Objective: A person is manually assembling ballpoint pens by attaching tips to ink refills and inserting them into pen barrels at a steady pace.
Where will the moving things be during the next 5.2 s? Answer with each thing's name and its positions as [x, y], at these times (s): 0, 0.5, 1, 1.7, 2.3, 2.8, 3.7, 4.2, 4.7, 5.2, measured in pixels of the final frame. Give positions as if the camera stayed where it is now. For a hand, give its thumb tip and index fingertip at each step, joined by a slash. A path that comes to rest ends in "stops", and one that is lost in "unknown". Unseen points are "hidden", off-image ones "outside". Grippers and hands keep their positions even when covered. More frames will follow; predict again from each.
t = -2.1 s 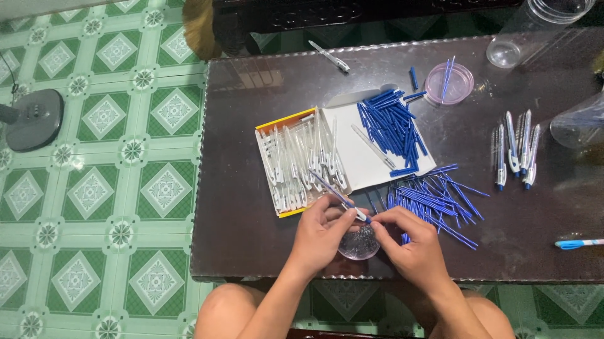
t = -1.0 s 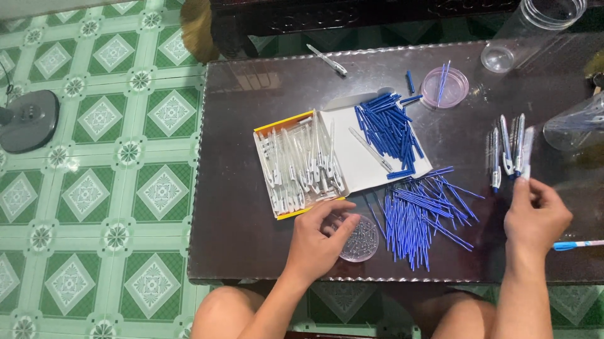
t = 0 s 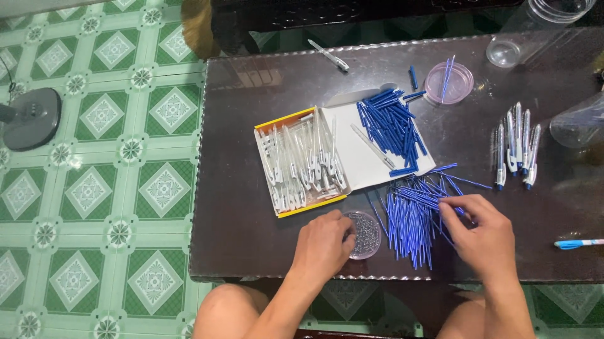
blue ink refill: [458, 211] [443, 210] [380, 236] [380, 230] [386, 232] [387, 232] [366, 237] [322, 204] [316, 201] [317, 196]
clear pen barrel with white clip: hidden hidden hidden hidden [298, 179] [279, 194] [337, 215] [289, 192] [284, 190] [282, 186]
left hand: [350, 233]/[350, 235] [357, 233]/[360, 231] [354, 213]/[354, 209] [363, 225]/[363, 222] [304, 184]/[296, 170] [288, 200]/[284, 181] [355, 235]/[357, 227] [315, 206]/[315, 199] [308, 205]/[308, 198] [306, 203]/[305, 194]
right hand: [443, 206]/[439, 206] [435, 212]/[429, 207] [369, 237]/[366, 233] [370, 232]/[365, 226] [376, 230]/[372, 230] [375, 230]/[371, 230] [372, 236]/[368, 237] [413, 199]/[411, 194] [416, 184]/[413, 181] [413, 164]/[419, 165]

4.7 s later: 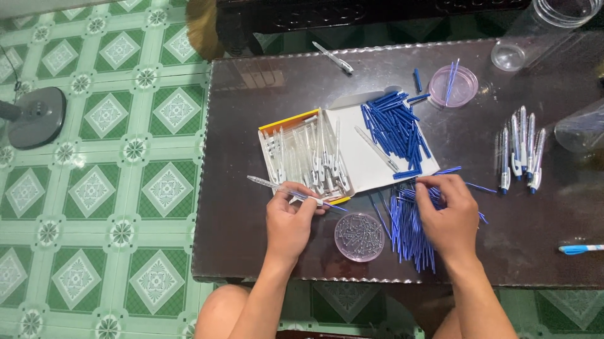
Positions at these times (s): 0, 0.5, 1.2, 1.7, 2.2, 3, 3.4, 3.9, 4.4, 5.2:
blue ink refill: [319, 202] [320, 197] [333, 208] [325, 204] hidden hidden hidden hidden hidden hidden
clear pen barrel with white clip: [287, 190] [285, 186] [293, 189] [319, 200] [327, 198] [517, 148] [507, 131] stops
dark blue pen plunger tube: hidden [416, 160] [364, 222] [358, 219] [361, 217] hidden hidden hidden hidden hidden
blue ink refill: hidden hidden hidden hidden hidden hidden hidden [386, 208] [382, 213] [379, 220]
left hand: [311, 205]/[311, 198] [309, 203]/[308, 195] [315, 201]/[318, 197] [332, 207]/[332, 201] [347, 209]/[346, 204] [340, 192]/[340, 185] [367, 253]/[361, 236] [377, 231]/[378, 224] [359, 221]/[361, 221] [355, 233]/[359, 236]
right hand: [419, 185]/[415, 182] [415, 165]/[421, 166] [371, 228]/[370, 226] [365, 228]/[366, 227] [369, 222]/[366, 229] [523, 172]/[524, 173] [469, 187]/[469, 186] [385, 211]/[394, 214] [402, 232]/[389, 218] [369, 239]/[367, 243]

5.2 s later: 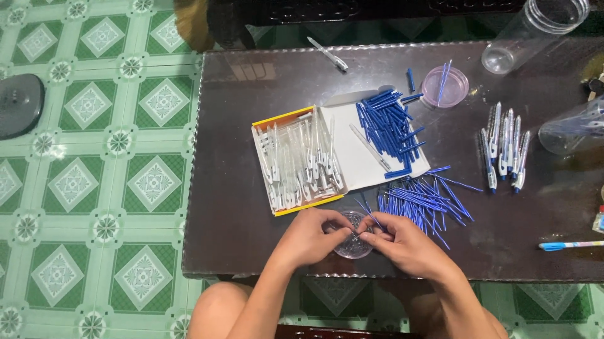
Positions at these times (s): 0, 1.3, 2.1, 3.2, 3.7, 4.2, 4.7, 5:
blue ink refill: [372, 217] [367, 221] [372, 209] [377, 220] [378, 206] [370, 209] [369, 209] [370, 214]
left hand: [349, 230]/[353, 232] [348, 229]/[354, 223] [353, 232]/[352, 223] [326, 197]/[329, 191] [338, 209]/[339, 201] [342, 215]/[346, 205] [345, 214]/[346, 207] [352, 216]/[354, 209]
right hand: [361, 235]/[360, 239] [360, 226]/[356, 242] [359, 224]/[357, 231] [379, 214]/[365, 202] [372, 209]/[370, 203] [368, 212]/[364, 207] [367, 212]/[362, 207] [359, 215]/[355, 210]

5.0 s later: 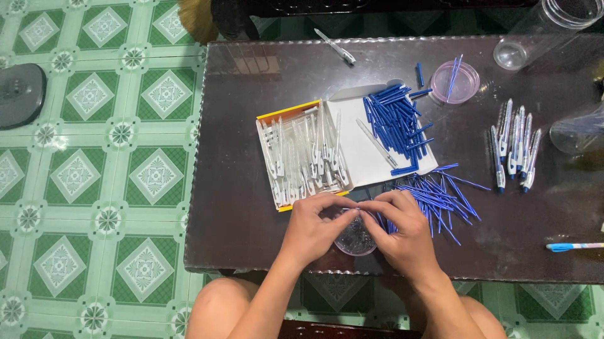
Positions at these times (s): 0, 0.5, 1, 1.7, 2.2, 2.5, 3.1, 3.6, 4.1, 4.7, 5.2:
blue ink refill: [374, 211] [374, 198] [376, 195] [366, 197] [363, 191] [365, 195] [358, 186] [357, 194] [298, 164] [304, 165] [309, 166]
clear pen barrel with white clip: hidden hidden [315, 162] [321, 166] [322, 174] [331, 177] [296, 162] [304, 168] [270, 158] [280, 157] [285, 157]
dark blue pen plunger tube: [404, 171] [404, 171] [404, 171] [404, 171] [404, 171] [404, 171] [404, 171] [404, 171] [404, 171] [393, 174] [388, 179]
left hand: [356, 213]/[357, 206] [325, 185]/[318, 184] [322, 170]/[313, 161] [335, 182]/[338, 174] [342, 185]/[341, 181] [351, 191]/[349, 183] [323, 173]/[319, 166] [329, 177]/[330, 171] [299, 166]/[294, 160] [308, 165]/[305, 162] [312, 167]/[309, 162]
right hand: [363, 213]/[358, 207] [368, 200]/[368, 197] [372, 198]/[372, 192] [363, 200]/[363, 194] [367, 198]/[368, 191] [367, 201]/[364, 187] [383, 202]/[386, 188] [409, 209]/[405, 179] [416, 174]/[407, 169] [400, 184]/[393, 176] [391, 186]/[387, 181]

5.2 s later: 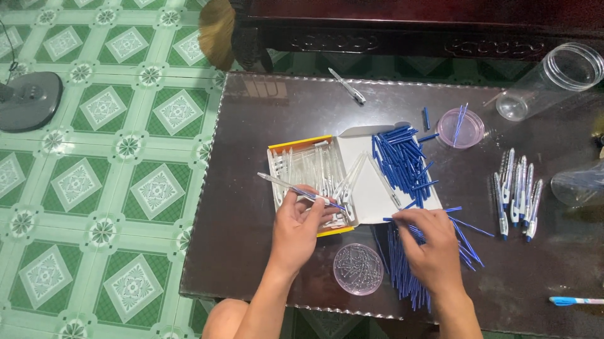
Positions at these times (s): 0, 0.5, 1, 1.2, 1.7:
blue ink refill: [318, 199] [352, 219] [345, 212] [350, 217] [349, 218]
clear pen barrel with white clip: [295, 188] [332, 203] [322, 198] [325, 199] [327, 200]
dark blue pen plunger tube: [395, 219] [380, 233] [380, 236] [378, 237] [373, 237]
left hand: [321, 201]/[318, 195] [351, 217]/[349, 211] [343, 208]/[341, 203] [346, 211]/[346, 207] [347, 214]/[346, 209]
right hand: [397, 225]/[393, 219] [377, 237]/[379, 234] [381, 237]/[364, 230] [380, 239]/[361, 235] [377, 241]/[361, 240]

